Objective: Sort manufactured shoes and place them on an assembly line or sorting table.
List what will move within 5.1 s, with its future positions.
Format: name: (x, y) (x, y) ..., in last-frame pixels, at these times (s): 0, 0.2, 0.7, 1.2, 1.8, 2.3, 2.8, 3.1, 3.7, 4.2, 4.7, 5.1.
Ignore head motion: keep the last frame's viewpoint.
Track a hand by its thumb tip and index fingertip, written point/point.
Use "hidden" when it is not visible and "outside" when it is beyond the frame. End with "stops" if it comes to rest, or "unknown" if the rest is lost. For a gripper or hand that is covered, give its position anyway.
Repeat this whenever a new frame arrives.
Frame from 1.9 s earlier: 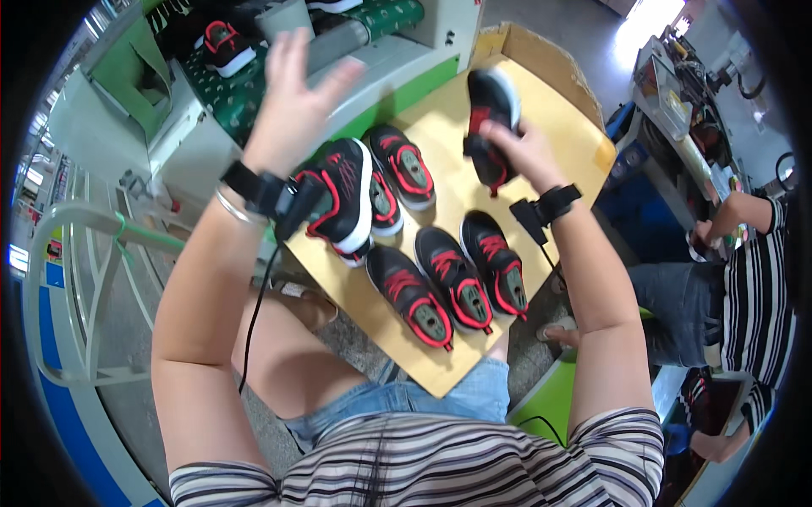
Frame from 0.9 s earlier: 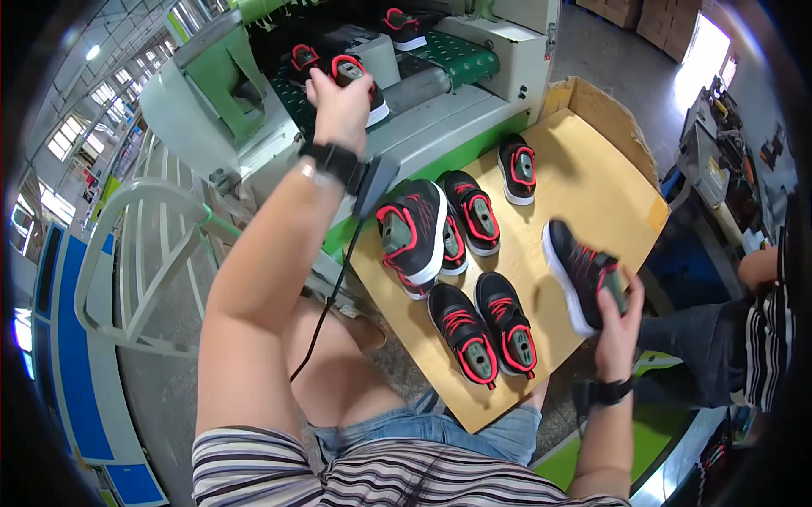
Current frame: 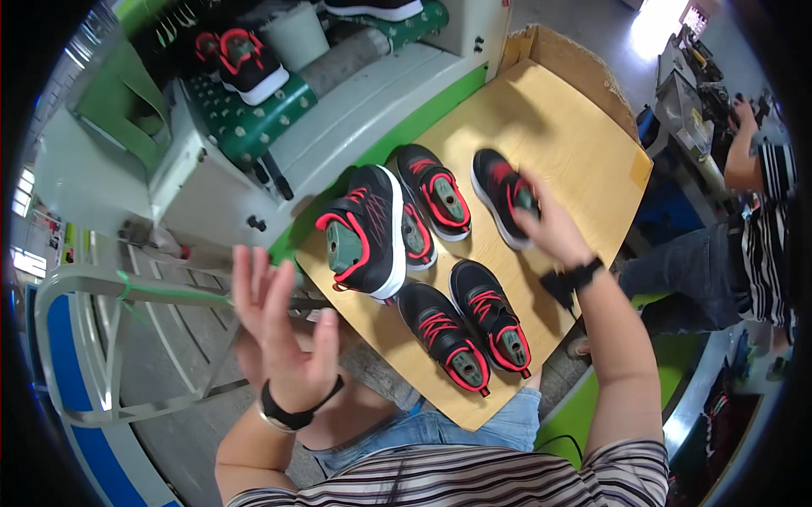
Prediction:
black sneaker with red trim: (490, 317) (490, 317) (502, 338) (498, 328) (544, 254) (393, 5) outside stops
black sneaker with red trim: (504, 196) (529, 270) (554, 303) (545, 231) (281, 94) (254, 97) (235, 87) (249, 82) (231, 65) (218, 52) stops
black sneaker with red trim: hidden hidden hidden (543, 81) (543, 81) (543, 81) (540, 74) (558, 86) (496, 288) (467, 288) (472, 284) (469, 282)
left hand: (321, 313)/(285, 262) (409, 335)/(407, 278) (561, 285)/(528, 240) (532, 203)/(503, 152) (291, 53)/(222, 43) (256, 49)/(202, 53) (241, 44)/(193, 48) (242, 43)/(196, 48) (428, 264)/(415, 192) (455, 343)/(456, 320) (451, 339)/(435, 306) (380, 299)/(386, 320)
right hand: (518, 209)/(524, 163) (538, 300)/(553, 255) (489, 355)/(511, 323) (490, 350)/(511, 322) (571, 266)/(581, 236) (420, 8)/outside (542, 100)/(556, 77) (567, 110)/(575, 91) (519, 333)/(531, 282) (484, 334)/(503, 297) (487, 325)/(505, 293) (482, 317)/(500, 281)

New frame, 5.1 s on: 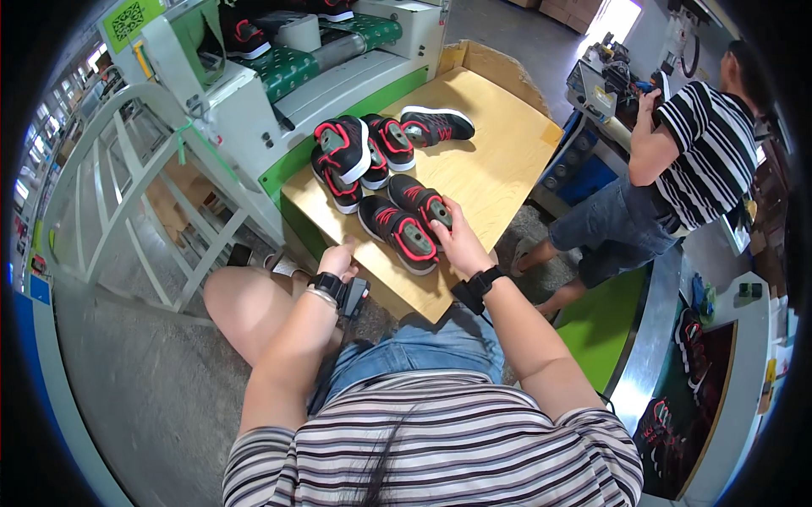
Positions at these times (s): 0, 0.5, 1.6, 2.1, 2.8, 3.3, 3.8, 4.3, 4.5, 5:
black sneaker with red trim: (421, 205) (418, 215) (420, 213) (420, 213) (455, 104) (375, 19) (337, 11) stops
black sneaker with red trim: (436, 125) (436, 125) (448, 115) (378, 71) (273, 55) (269, 42) stops
black sneaker with red trim: hidden hidden hidden (417, 128) (417, 128) (417, 128) (411, 134) (378, 134) (378, 134) (366, 119)
left hand: (349, 234)/(354, 254) (343, 247)/(347, 252) (321, 135)/(327, 124) (339, 71)/(399, 85) (268, 77)/(298, 64) (296, 85)/(319, 78) (299, 92)/(326, 81) (325, 90)/(352, 85) (318, 86)/(344, 81) (320, 90)/(341, 83)
right hand: (434, 223)/(445, 200) (431, 236)/(442, 209) (463, 115)/(473, 102) (452, 154)/(450, 131) (486, 110)/(487, 97) (385, 30)/(395, 3) (411, 151)/(424, 130) (353, 152)/(349, 121) (353, 155)/(350, 121) (366, 165)/(362, 125)

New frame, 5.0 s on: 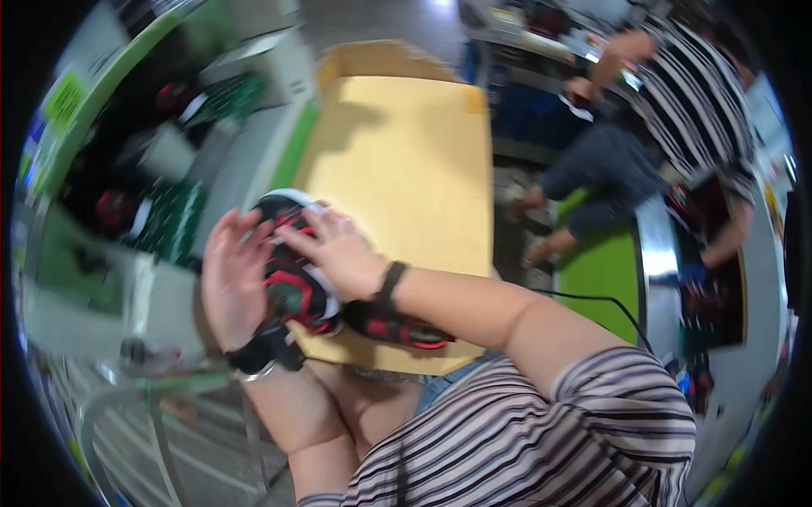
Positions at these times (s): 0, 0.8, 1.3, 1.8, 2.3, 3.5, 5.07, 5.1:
black sneaker with red trim: (288, 215) (314, 231) stops
black sneaker with red trim: hidden (328, 119) (372, 123) (329, 189) (337, 194) stops
black sneaker with red trim: hidden hidden hidden hidden hidden (320, 154) (404, 272) (401, 286)
left hand: (224, 237)/(239, 208) (216, 242)/(229, 222) (217, 238)/(229, 221) (222, 235)/(233, 218) (220, 241)/(233, 218) (249, 232)/(259, 215) (263, 221)/(275, 209) (264, 221)/(275, 209)
right hand: (321, 262)/(289, 227) (313, 218)/(304, 183) (398, 145)/(405, 116) (357, 199)/(360, 171) (440, 318)/(423, 270) (415, 210)/(409, 183) (440, 286)/(436, 247) (436, 295)/(429, 256)

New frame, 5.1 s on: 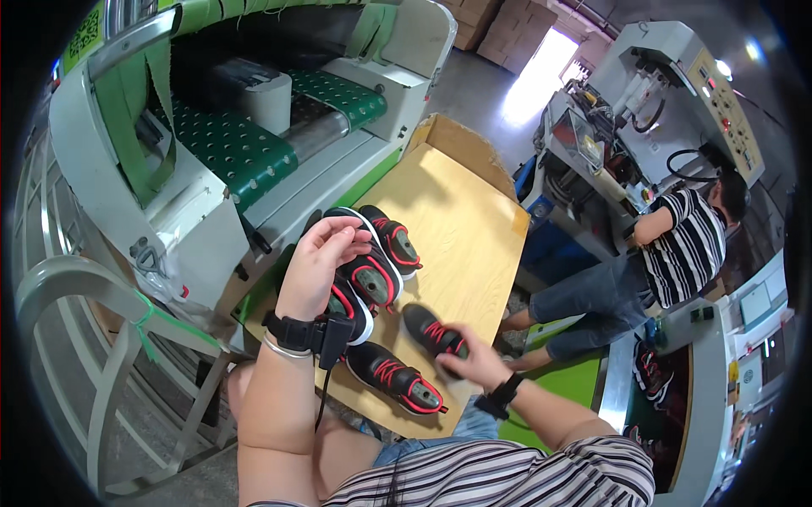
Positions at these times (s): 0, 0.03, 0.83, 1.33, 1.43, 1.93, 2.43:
black sneaker with red trim: (434, 335) (427, 345) (409, 348) (413, 347) (416, 355) stops
black sneaker with red trim: hidden hidden hidden (447, 282) (447, 282) (443, 290) (474, 322)
right hand: (440, 360)/(449, 326) (434, 366)/(441, 331) (419, 372)/(424, 338) (424, 370)/(427, 340) (434, 355)/(433, 336) (450, 265)/(458, 263) (486, 340)/(507, 309)

